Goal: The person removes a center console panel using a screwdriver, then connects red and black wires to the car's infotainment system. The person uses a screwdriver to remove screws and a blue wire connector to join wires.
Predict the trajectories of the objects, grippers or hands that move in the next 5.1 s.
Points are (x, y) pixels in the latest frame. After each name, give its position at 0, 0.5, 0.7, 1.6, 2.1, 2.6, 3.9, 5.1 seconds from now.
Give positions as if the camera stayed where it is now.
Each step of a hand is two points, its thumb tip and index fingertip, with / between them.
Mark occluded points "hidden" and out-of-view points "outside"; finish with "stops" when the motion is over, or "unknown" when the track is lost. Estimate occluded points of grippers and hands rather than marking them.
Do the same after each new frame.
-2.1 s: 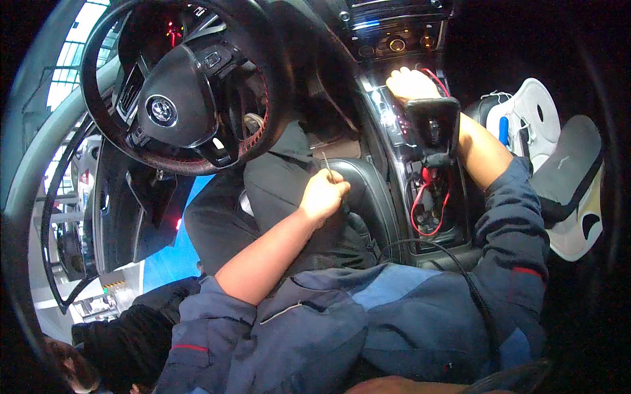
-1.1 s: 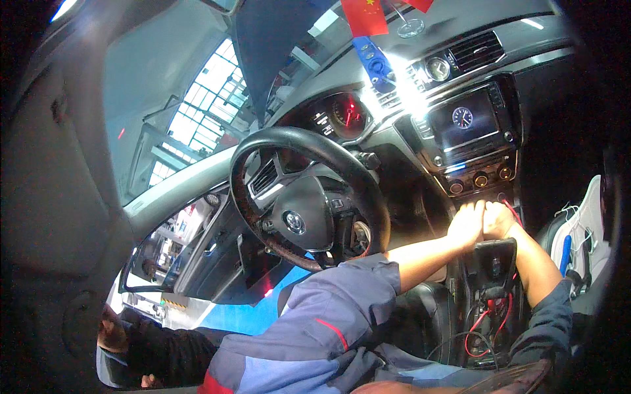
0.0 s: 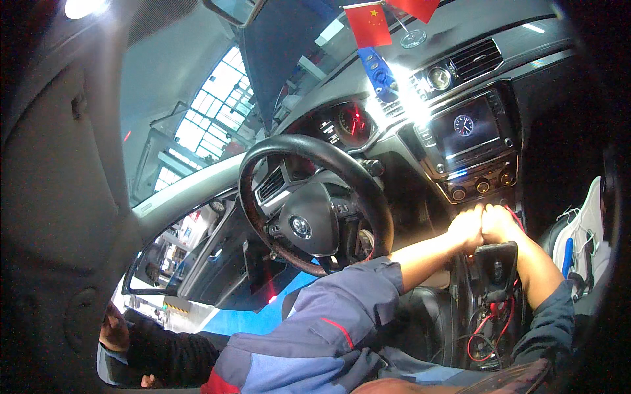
left hand: (479, 235)/(478, 208) (477, 233)/(475, 216) (475, 233)/(474, 218) (477, 234)/(474, 218) (461, 271)/(463, 249) (425, 324)/(420, 318) (444, 317)/(442, 313) (429, 368)/(426, 355)
right hand: (483, 228)/(484, 221) (483, 230)/(484, 224) (479, 229)/(482, 222) (478, 227)/(479, 220) (481, 231)/(484, 227) (486, 284)/(494, 277) (438, 338)/(448, 332) (519, 299)/(523, 299)

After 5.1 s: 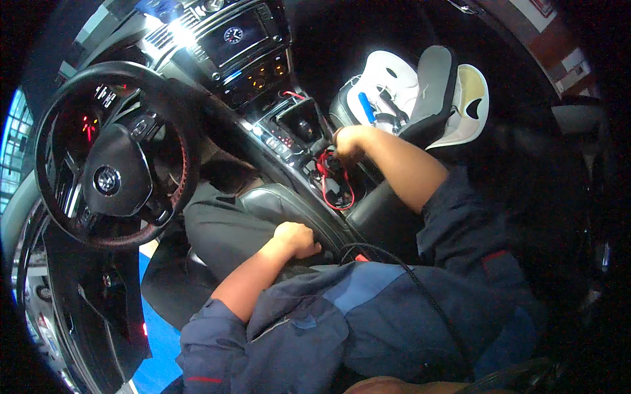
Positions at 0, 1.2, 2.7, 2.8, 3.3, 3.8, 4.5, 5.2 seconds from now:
blue-handled screwdriver: (368, 110) (326, 85) (312, 124) (306, 125) (301, 122) hidden hidden (300, 128)
left hand: (316, 250)/(302, 247) (317, 189)/(317, 168) (271, 115)/(268, 116) (270, 117)/(266, 117) (272, 125)/(266, 119) (264, 133)/(255, 128) (257, 134)/(251, 131) (265, 140)/(257, 141)
right hand: (341, 154)/(345, 154) (335, 89)/(342, 85) (306, 128)/(318, 130) (304, 128)/(315, 130) (304, 127)/(309, 125) (304, 130)/(306, 129) (294, 131)/(299, 131) (298, 130)/(303, 132)

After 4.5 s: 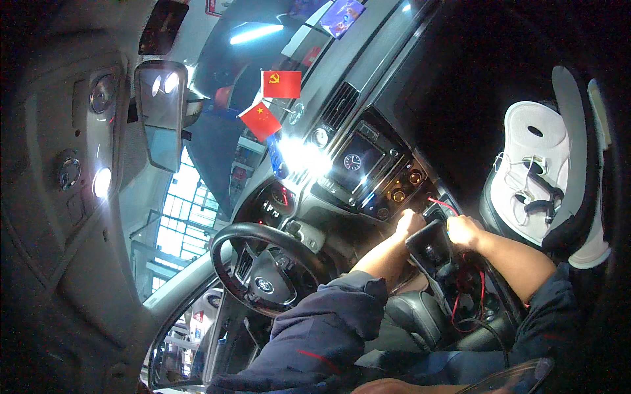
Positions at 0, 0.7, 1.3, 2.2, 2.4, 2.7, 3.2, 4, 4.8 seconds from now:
blue-handled screwdriver: hidden (449, 232) hidden hidden hidden hidden (444, 214) stops
left hand: (419, 230)/(414, 227) (427, 236)/(420, 237) (423, 233)/(415, 232) (423, 260)/(420, 244) (390, 317)/(391, 303) (371, 323)/(373, 317) stops
right hand: (444, 235)/(453, 231) (447, 234)/(455, 233) (451, 232)/(454, 228) (450, 231)/(453, 229) (452, 239)/(452, 231) (475, 217)/(469, 213) (457, 221)/(453, 215) (440, 224)/(440, 209) (447, 221)/(446, 207)

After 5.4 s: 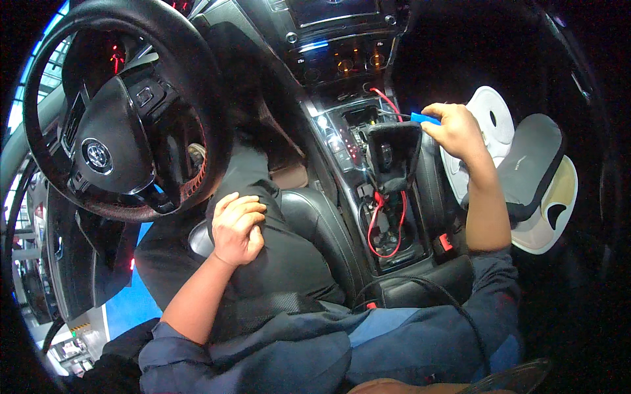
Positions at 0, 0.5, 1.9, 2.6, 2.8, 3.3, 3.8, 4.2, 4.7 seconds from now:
blue-handled screwdriver: (421, 119) (385, 119) (369, 117) hidden hidden hidden hidden hidden (390, 142)
left hand: (257, 227)/(261, 219) (257, 227)/(261, 220) (257, 226)/(261, 219) (254, 227)/(259, 218) (254, 226)/(258, 217) (255, 227)/(259, 217) (255, 228)/(258, 218) (307, 193)/(300, 187) (354, 107)/(349, 100)
right hand: (427, 124)/(429, 113) (398, 128)/(396, 120) (384, 137)/(381, 116) (402, 125)/(396, 125) (406, 131)/(397, 125) (410, 132)/(404, 126) (405, 135)/(400, 131) (397, 145)/(402, 137) (383, 139)/(389, 152)

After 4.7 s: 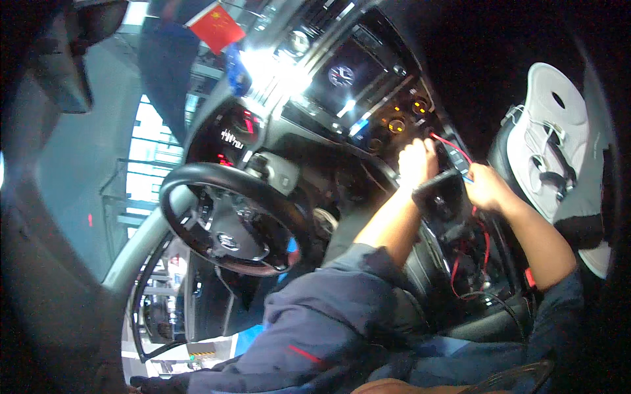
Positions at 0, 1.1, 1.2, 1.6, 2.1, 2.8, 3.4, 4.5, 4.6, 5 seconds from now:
blue-handled screwdriver: (467, 178) hidden hidden hidden (455, 180) (455, 177) hidden (449, 178) stops
right hand: (459, 179)/(470, 188) (451, 185)/(451, 200) (451, 185)/(451, 201) (452, 185)/(446, 201) (452, 185)/(455, 197) (454, 183)/(450, 197) (452, 186)/(451, 201) (445, 184)/(451, 192) (444, 183)/(451, 193) (440, 185)/(448, 194)

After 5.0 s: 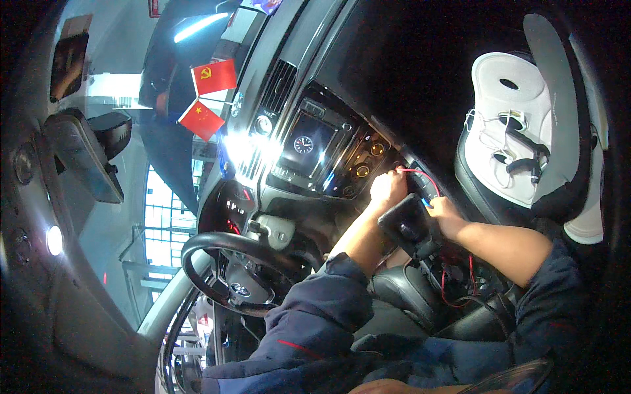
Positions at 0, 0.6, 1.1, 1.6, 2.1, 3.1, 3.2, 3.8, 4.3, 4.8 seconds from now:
black gear shift boot with trim frame: (406, 224) (406, 224) (406, 224) (406, 224) (406, 224) (395, 231) stops
left hand: (404, 172)/(398, 176) (401, 178)/(395, 176) (399, 191)/(393, 175) stops
right hand: (419, 209)/(431, 214) (417, 208)/(429, 216) (418, 208)/(424, 217) (417, 206)/(425, 215) (418, 204)/(428, 210) (416, 223)/(421, 223) (416, 218)/(420, 220) (415, 222)/(421, 220) (408, 219)/(422, 215) (408, 221)/(426, 207)

